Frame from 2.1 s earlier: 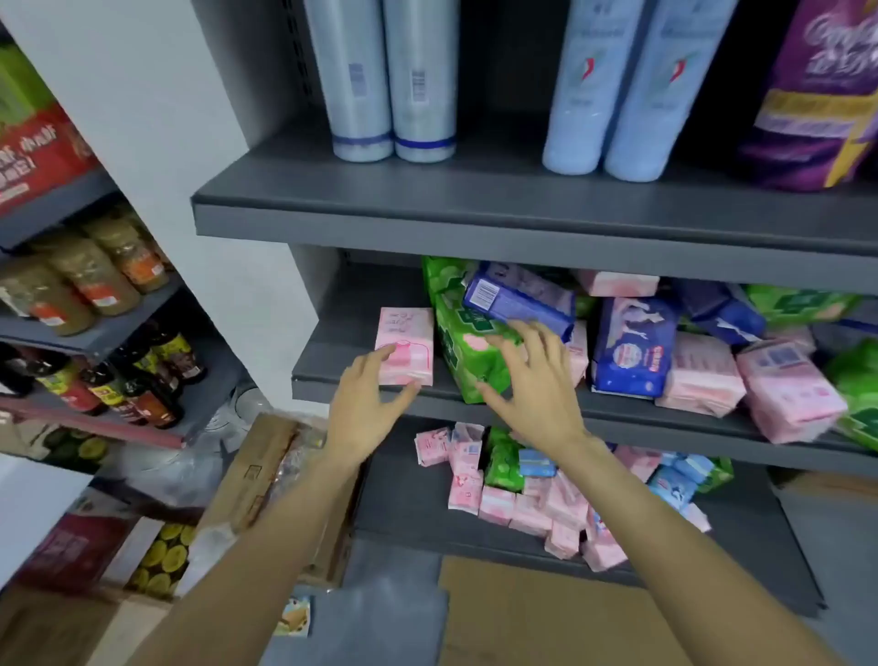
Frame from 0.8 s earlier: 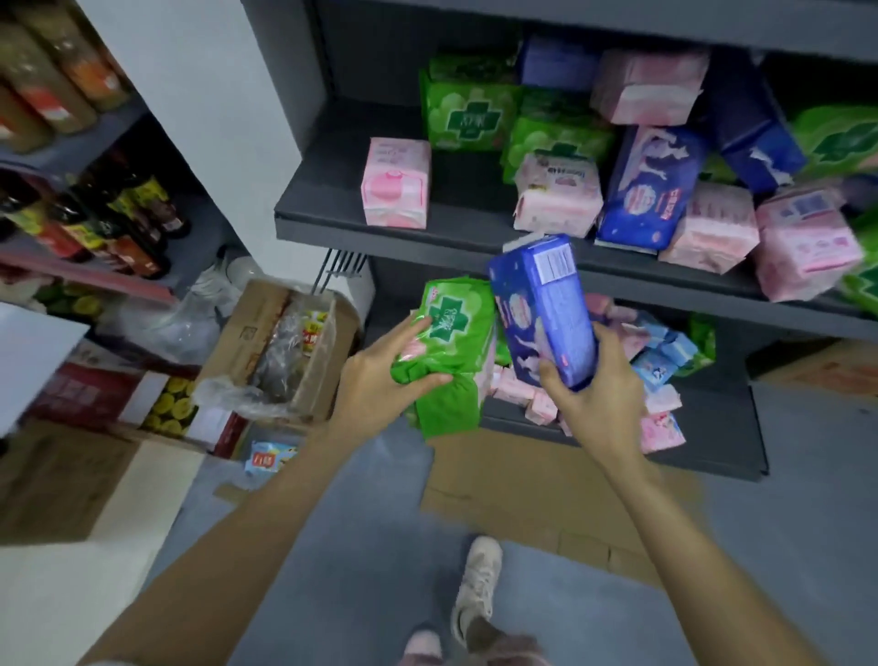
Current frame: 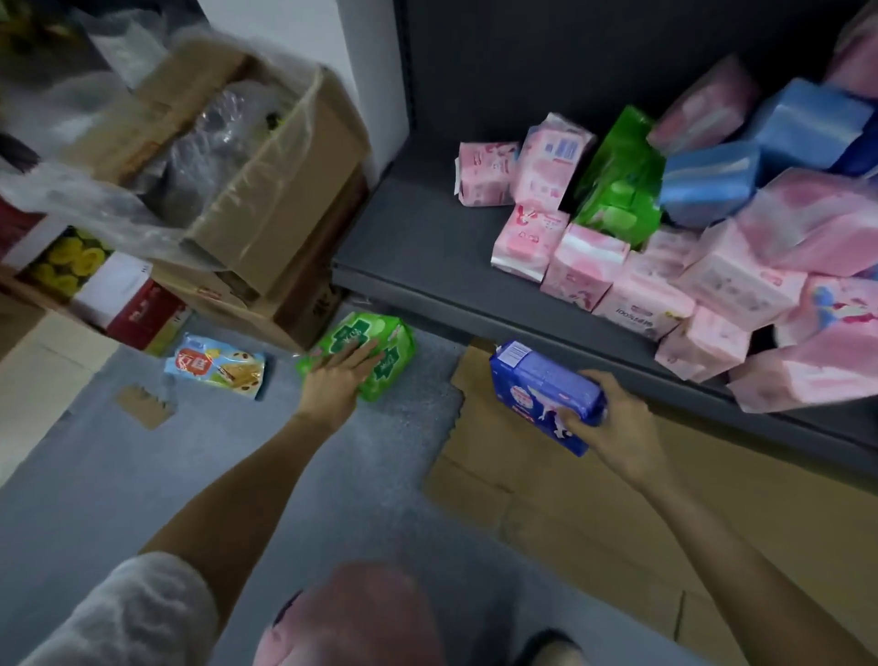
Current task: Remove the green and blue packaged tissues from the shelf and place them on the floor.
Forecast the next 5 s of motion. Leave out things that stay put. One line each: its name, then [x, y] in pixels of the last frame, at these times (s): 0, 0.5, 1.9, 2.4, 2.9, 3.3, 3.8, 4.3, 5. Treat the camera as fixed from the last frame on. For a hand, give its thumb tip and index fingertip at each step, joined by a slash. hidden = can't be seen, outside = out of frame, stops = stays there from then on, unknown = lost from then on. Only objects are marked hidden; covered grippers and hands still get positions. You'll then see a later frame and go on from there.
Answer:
dark blue tissue pack: [545, 395] [599, 454] hidden hidden hidden hidden hidden hidden hidden
left hand: [341, 403]/[378, 362] [465, 383]/[468, 355] unknown
right hand: [560, 414]/[577, 376] [627, 438]/[650, 422] unknown

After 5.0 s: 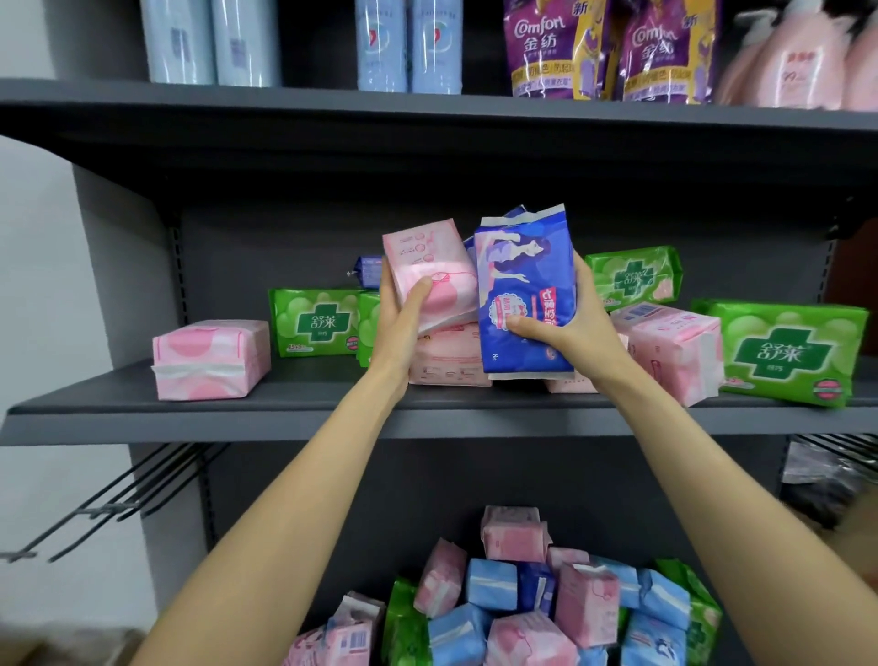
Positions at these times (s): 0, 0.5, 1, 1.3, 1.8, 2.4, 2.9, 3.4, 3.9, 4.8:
dark blue tissue pack: [527, 293] [523, 301] [554, 328] [654, 471] outside outside outside outside stops
dark blue tissue pack: [497, 227] [496, 254] [496, 287] [597, 429] outside outside outside outside stops
pink tissue pack: [431, 275] [408, 261] [380, 296] [516, 446] outside outside outside outside stops
pink tissue pack: [669, 350] [669, 350] [669, 350] [669, 350] [669, 350] [669, 350] [669, 350] [669, 350] [669, 350] [628, 355]
left hand: [426, 280]/[392, 259] [419, 282]/[351, 245] [396, 323]/[316, 271] [521, 487]/[459, 385] outside outside outside outside outside [449, 355]/[425, 324]
right hand: [511, 318]/[548, 255] [490, 321]/[572, 256] [523, 350]/[613, 282] [644, 539]/[709, 436] outside outside outside outside outside [609, 332]/[622, 313]

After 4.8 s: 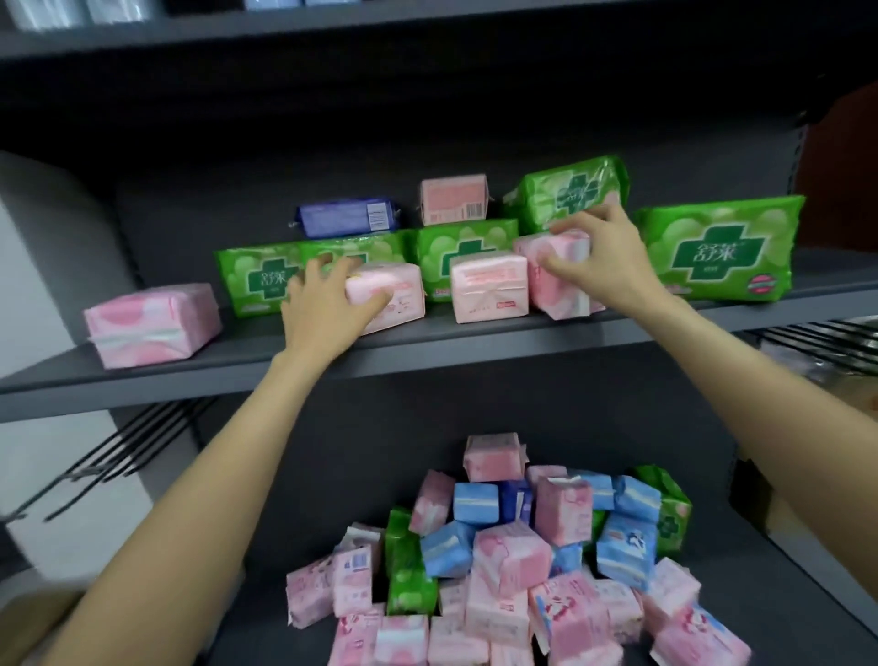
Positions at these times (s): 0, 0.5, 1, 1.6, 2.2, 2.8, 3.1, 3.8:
pale pink tissue pack: [388, 295] [400, 291] [447, 263] [682, 546] outside outside outside outside
pale pink tissue pack: [490, 286] [477, 286] [552, 263] [823, 625] outside outside outside hidden
pink tissue pack: [560, 273] [549, 269] [641, 254] outside outside outside outside outside
left hand: [384, 294]/[360, 267] [419, 291]/[367, 252] [476, 300]/[412, 221] [720, 604]/[661, 500] outside outside outside [555, 379]/[563, 366]
right hand: [538, 252]/[554, 231] [496, 294]/[556, 202] [587, 304]/[686, 217] outside outside outside outside [616, 357]/[605, 342]

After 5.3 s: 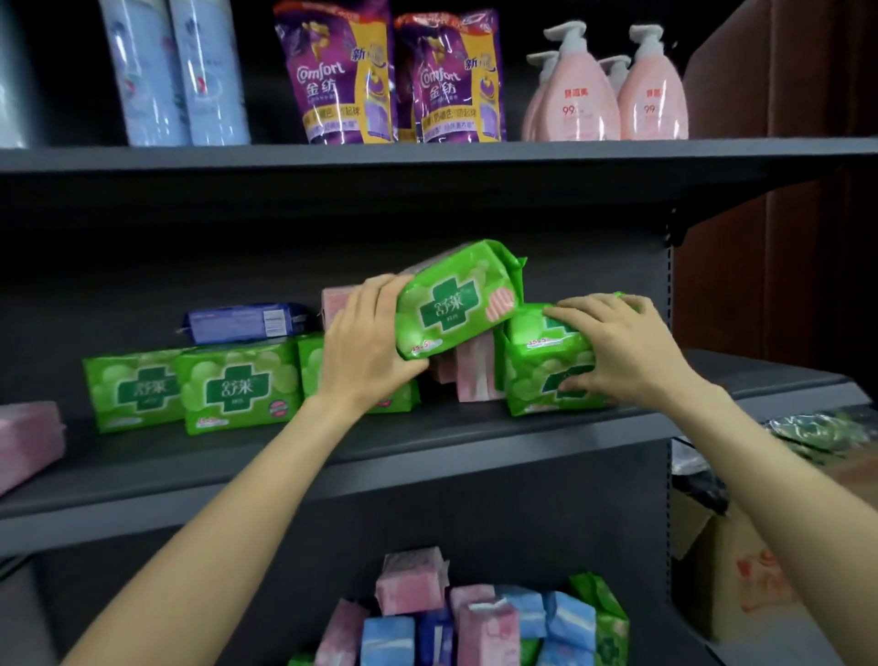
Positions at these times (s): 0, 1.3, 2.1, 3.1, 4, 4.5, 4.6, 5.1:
green tissue pack: [458, 298] outside outside hidden hidden hidden hidden hidden
green tissue pack: [556, 360] outside outside hidden hidden hidden hidden hidden
green tissue pack: [136, 389] [136, 389] [136, 389] [136, 389] [148, 376] [147, 377] [147, 378] [64, 347]
green tissue pack: [240, 386] [240, 386] [240, 386] [240, 386] [236, 390] [223, 394] [221, 390] [188, 352]
green tissue pack: [359, 378] [359, 378] [359, 378] [359, 378] [359, 378] [359, 378] [359, 375] [353, 318]
left hand: [423, 357]/[404, 281] outside outside [64, 531]/[75, 479] [176, 386]/[157, 343] [156, 397]/[140, 324] [154, 400]/[134, 336] [114, 365]/[31, 322]
right hand: [558, 395]/[548, 309] outside outside [191, 504]/[174, 476] [245, 387]/[255, 341] [241, 390]/[258, 352] [240, 392]/[256, 349] [234, 388]/[250, 313]

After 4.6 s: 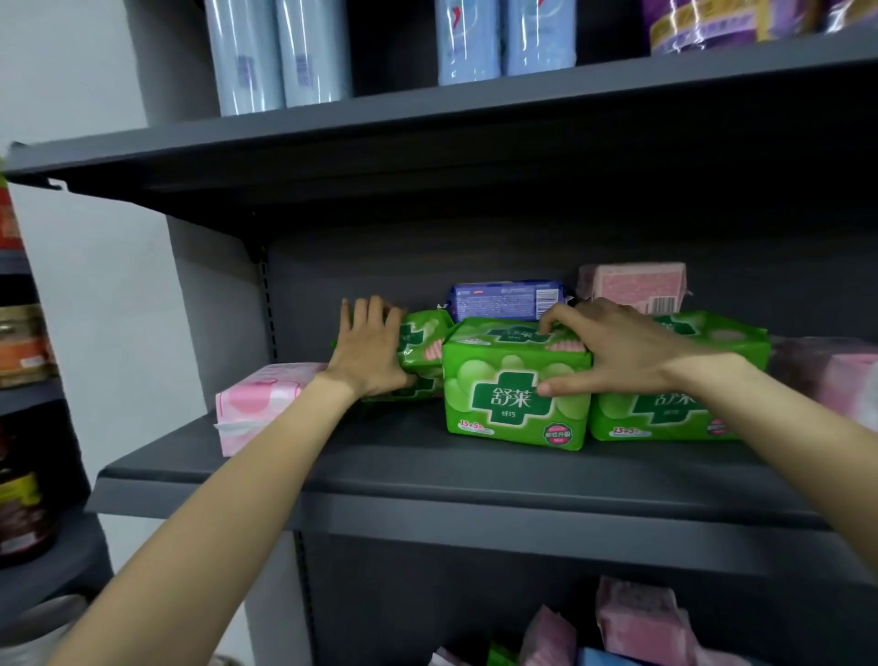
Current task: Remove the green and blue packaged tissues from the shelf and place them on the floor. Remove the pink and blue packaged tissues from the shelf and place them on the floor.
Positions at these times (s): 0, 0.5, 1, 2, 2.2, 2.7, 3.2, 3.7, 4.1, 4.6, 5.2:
green tissue pack: [414, 352] [393, 320] [399, 441] outside outside outside outside outside outside stops
green tissue pack: [517, 383] [556, 346] [727, 404] outside outside outside outside outside outside stops
green tissue pack: [675, 384] [841, 329] hidden hidden hidden hidden hidden hidden hidden hidden hidden
left hand: [416, 374]/[400, 306] [428, 345]/[352, 291] [420, 459]/[327, 389] outside outside outside outside outside outside [522, 425]/[530, 384] [528, 341]/[523, 268]
right hand: [540, 390]/[541, 336] [595, 402]/[607, 300] [847, 557]/outside outside outside outside outside outside outside [686, 443]/[649, 399] [608, 343]/[617, 258]

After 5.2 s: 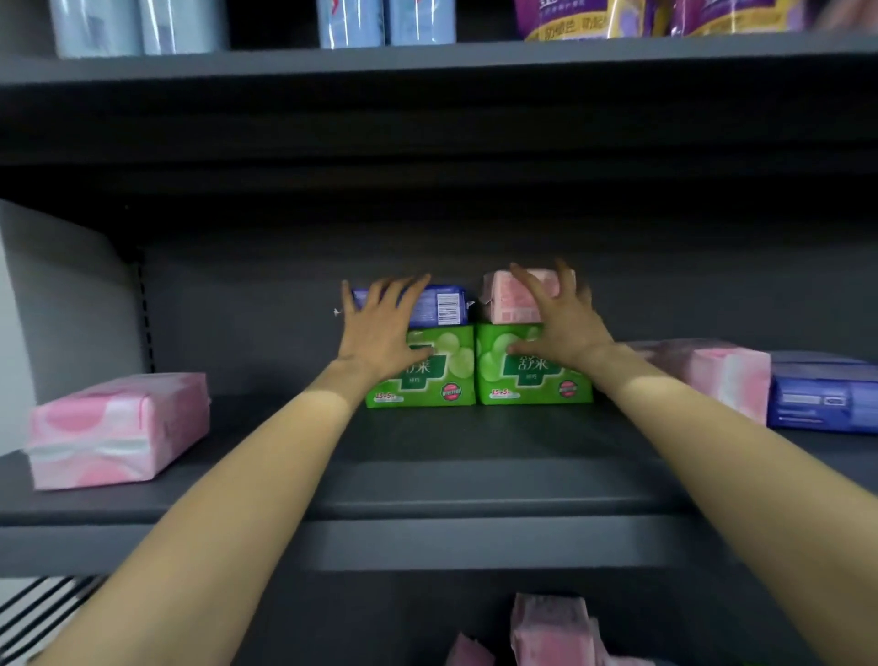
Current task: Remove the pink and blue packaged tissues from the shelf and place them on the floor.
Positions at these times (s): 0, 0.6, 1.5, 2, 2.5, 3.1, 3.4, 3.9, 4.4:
dark blue tissue pack: [418, 305] [455, 322] outside outside outside hidden hidden hidden hidden
pink tissue pack: [520, 295] [592, 306] outside outside outside hidden hidden hidden hidden
pink tissue pack: [713, 378] [713, 378] [713, 378] [713, 378] [713, 378] [713, 378] [713, 378] [741, 393] [700, 390]
dark blue tissue pack: [823, 398] [823, 398] [823, 398] [823, 398] [823, 398] [823, 398] [823, 398] [796, 393] [763, 387]
left hand: [431, 347]/[424, 273] [430, 359]/[417, 290] outside outside outside [810, 611]/[822, 571] [745, 417]/[712, 330] [806, 395]/[739, 353] [738, 365]/[718, 339]
right hand: [508, 347]/[513, 264] [583, 359]/[624, 276] outside outside outside [873, 574]/[826, 541] [771, 416]/[759, 362] [822, 419]/[796, 368] [774, 410]/[782, 350]

